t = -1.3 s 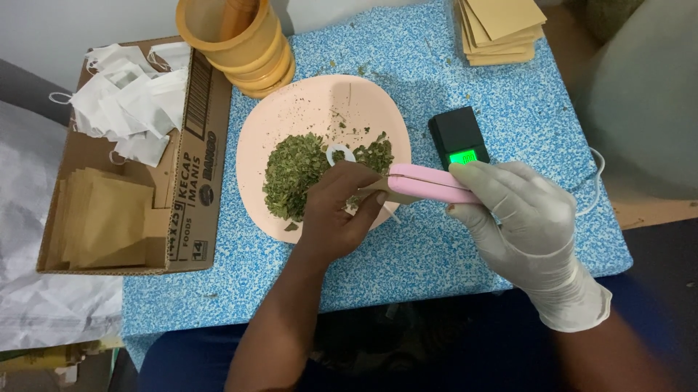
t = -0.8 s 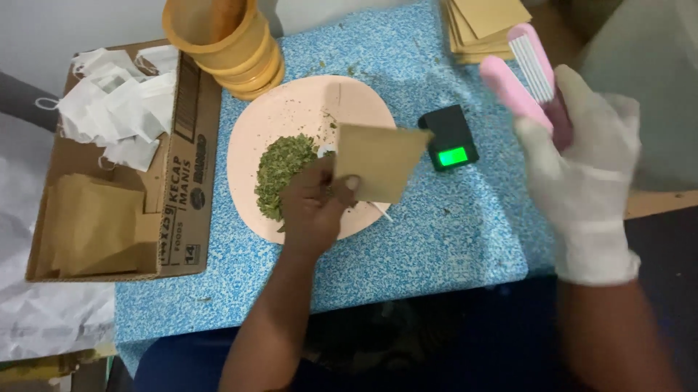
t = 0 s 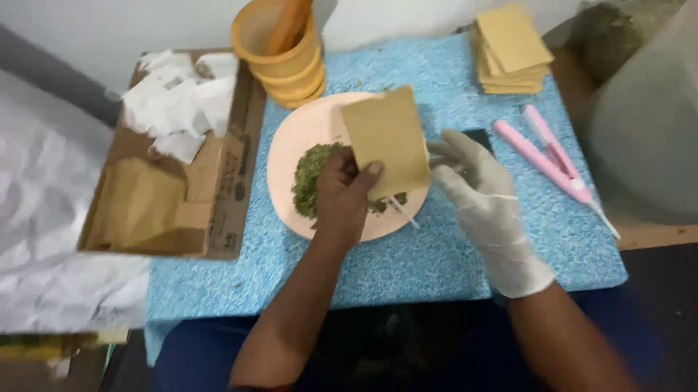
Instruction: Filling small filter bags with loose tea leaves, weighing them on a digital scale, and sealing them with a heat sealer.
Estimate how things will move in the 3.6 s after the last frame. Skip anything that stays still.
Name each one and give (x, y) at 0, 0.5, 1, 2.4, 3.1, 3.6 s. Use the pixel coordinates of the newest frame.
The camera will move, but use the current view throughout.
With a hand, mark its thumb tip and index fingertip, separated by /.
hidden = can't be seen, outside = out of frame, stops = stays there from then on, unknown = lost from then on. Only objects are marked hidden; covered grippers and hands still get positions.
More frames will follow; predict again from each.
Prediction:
brown paper pouch: (387, 142) (340, 156) (178, 159) (142, 199) hidden hidden
left hand: (374, 161)/(369, 151) (309, 117)/(300, 87) (127, 158)/(130, 141) (121, 237)/(113, 230) (134, 230)/(101, 216) (131, 232)/(93, 210)
right hand: (430, 168)/(445, 131) (372, 163)/(367, 128) (197, 127)/(186, 119) (161, 184)/(117, 155) (150, 208)/(94, 146) (151, 213)/(102, 152)

